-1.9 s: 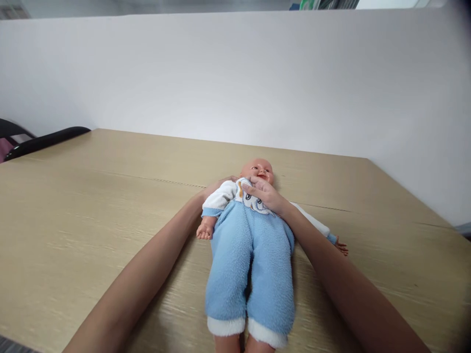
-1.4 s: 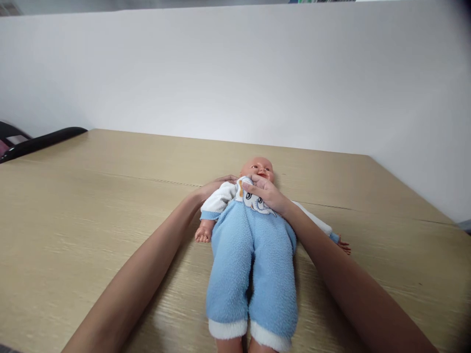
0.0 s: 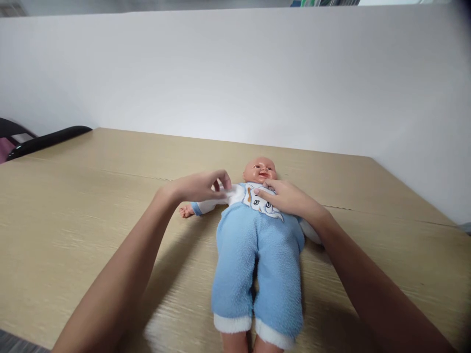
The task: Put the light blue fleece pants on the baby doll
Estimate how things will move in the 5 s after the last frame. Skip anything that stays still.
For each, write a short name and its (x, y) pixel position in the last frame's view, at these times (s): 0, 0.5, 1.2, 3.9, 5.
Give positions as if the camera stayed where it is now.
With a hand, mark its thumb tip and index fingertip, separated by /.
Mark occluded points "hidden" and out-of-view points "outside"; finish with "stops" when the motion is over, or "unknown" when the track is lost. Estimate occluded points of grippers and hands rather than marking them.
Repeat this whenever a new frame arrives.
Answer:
left hand: (228, 199)/(229, 191) (215, 204)/(219, 207) (290, 207)/(288, 198) (272, 194)/(273, 189) (280, 192)/(273, 187)
right hand: (255, 190)/(258, 192) (256, 191)/(256, 190) (340, 252)/(335, 232) (294, 212)/(294, 207) (299, 227)/(297, 231)

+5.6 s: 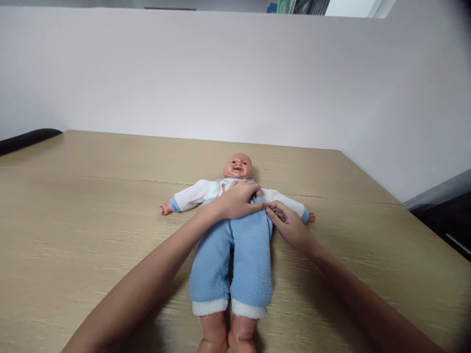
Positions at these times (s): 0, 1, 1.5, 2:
left hand: (266, 204)/(259, 202) (203, 204)/(204, 199) (244, 197)/(244, 189) (268, 206)/(271, 193)
right hand: (264, 208)/(266, 213) (281, 212)/(280, 205) (295, 212)/(298, 198) (285, 212)/(297, 188)

